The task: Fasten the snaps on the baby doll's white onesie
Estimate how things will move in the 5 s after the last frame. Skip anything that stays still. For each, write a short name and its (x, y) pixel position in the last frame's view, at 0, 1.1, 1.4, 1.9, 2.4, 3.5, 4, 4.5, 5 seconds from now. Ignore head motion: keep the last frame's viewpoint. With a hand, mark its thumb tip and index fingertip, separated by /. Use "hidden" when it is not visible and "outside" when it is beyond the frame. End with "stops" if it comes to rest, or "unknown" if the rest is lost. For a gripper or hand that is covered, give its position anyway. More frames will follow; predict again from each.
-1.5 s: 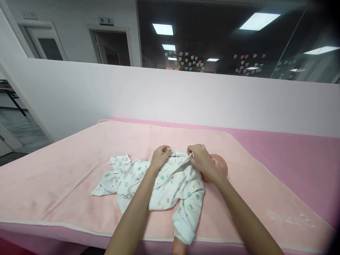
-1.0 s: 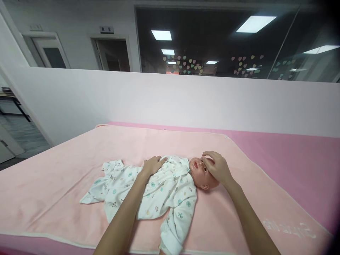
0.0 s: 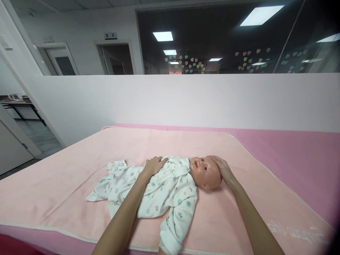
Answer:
thermometer with blue cap: hidden hidden hidden hidden hidden (211, 189) (214, 204) stops
left hand: (168, 158)/(164, 163) (168, 158)/(165, 163) (167, 159)/(167, 159) (185, 172)/(185, 169) (169, 153)/(172, 157) (183, 169)/(187, 166) (186, 175)/(188, 173) (174, 162)/(174, 162) (178, 164)/(179, 163)
right hand: (212, 157)/(207, 158) (222, 152)/(214, 154) (216, 155)/(210, 156) (212, 157)/(207, 158) (206, 159)/(204, 157) (235, 191)/(231, 187) (201, 185)/(199, 184) (183, 178)/(176, 173) (184, 179)/(176, 177)

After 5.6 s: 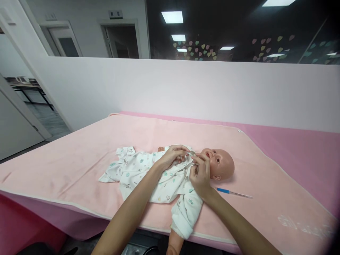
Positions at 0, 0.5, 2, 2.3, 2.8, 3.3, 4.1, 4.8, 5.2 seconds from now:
left hand: (189, 154)/(190, 153) (191, 161)/(192, 159) (189, 164)/(193, 161) (188, 163)/(192, 161) (186, 163)/(192, 161) (187, 159)/(190, 158) (188, 158)/(190, 158) (190, 162)/(193, 155) (189, 163)/(192, 156)
right hand: (197, 166)/(191, 157) (194, 164)/(187, 162) (192, 164)/(187, 164) (192, 164)/(187, 163) (191, 164)/(186, 160) (192, 161)/(188, 157) (194, 162)/(187, 158) (194, 160)/(189, 159) (194, 160)/(189, 158)

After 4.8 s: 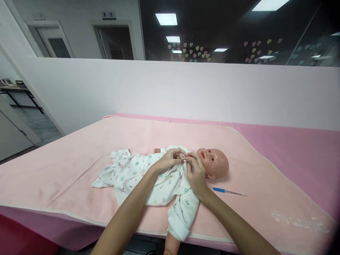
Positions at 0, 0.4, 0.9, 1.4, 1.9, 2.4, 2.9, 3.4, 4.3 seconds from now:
left hand: (186, 162)/(189, 156) (185, 163)/(188, 157) (184, 162)/(187, 160) (185, 161)/(187, 162) (183, 160)/(186, 162) (183, 173)/(187, 160) (177, 169)/(181, 165) (178, 172)/(184, 168) (179, 164)/(178, 159)
right hand: (190, 161)/(184, 159) (190, 160)/(184, 159) (191, 162)/(184, 162) (189, 165)/(181, 162) (187, 164)/(181, 157) (191, 165)/(181, 157) (190, 166)/(180, 160) (183, 172)/(180, 170) (181, 167)/(178, 166)

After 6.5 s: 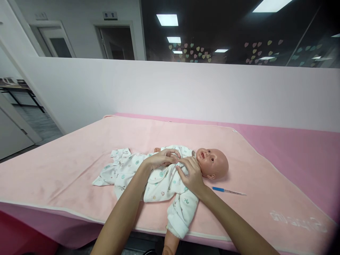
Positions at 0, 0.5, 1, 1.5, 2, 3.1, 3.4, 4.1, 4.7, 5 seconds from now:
left hand: (179, 163)/(180, 159) (175, 169)/(181, 160) (160, 172)/(168, 161) (163, 172)/(165, 170) (163, 174)/(168, 171) (168, 177)/(171, 172) (167, 177)/(170, 168) (166, 179)/(167, 167) (168, 174)/(168, 169) (170, 175)/(169, 170)

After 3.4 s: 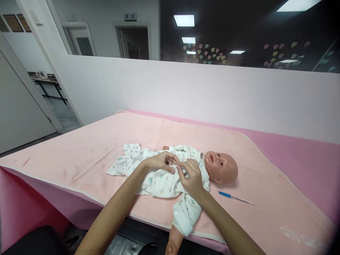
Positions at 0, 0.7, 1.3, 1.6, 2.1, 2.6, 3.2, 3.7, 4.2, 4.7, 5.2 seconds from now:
thermometer with blue cap: (236, 198) (236, 198) (236, 198) (236, 198) (236, 198) (237, 198) (233, 196) (232, 194) (231, 200) (225, 172) (229, 155)
left hand: (175, 175)/(178, 167) (175, 176)/(176, 165) (177, 172)/(176, 167) (178, 173)/(177, 168) (177, 171)/(177, 164) (175, 168)/(176, 166) (170, 172)/(175, 171) (169, 174)/(175, 172) (170, 172)/(173, 171) (170, 168)/(176, 161) (171, 168)/(177, 161)
right hand: (180, 168)/(178, 168) (180, 167)/(178, 169) (182, 167)/(179, 168) (182, 167)/(180, 169) (185, 170)/(182, 166) (253, 214)/(252, 203) (247, 207)/(245, 197) (247, 205)/(245, 206) (248, 203)/(253, 222) (242, 159)/(258, 182) (225, 152)/(238, 172)

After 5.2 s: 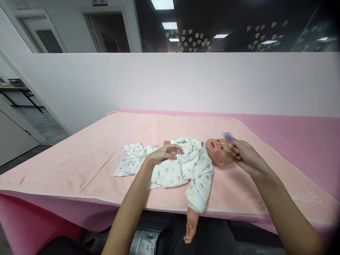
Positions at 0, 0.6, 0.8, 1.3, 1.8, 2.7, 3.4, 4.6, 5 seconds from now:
thermometer with blue cap: (229, 140) (226, 144) (216, 148) (211, 156) (235, 180) (237, 177) stops
left hand: (178, 159)/(182, 153) (178, 159)/(182, 152) (178, 159)/(182, 153) (178, 159)/(182, 153) (179, 155)/(182, 152) (200, 146)/(204, 147) (199, 152)/(205, 148) (201, 156)/(205, 148) (200, 153)/(203, 149)
right hand: (226, 137)/(238, 152) (226, 138)/(237, 154) (225, 140)/(236, 156) (226, 142)/(237, 159) (246, 169)/(256, 186) (201, 149)/(197, 148) (202, 155)/(194, 147) (203, 154)/(195, 151) (203, 154)/(195, 150)

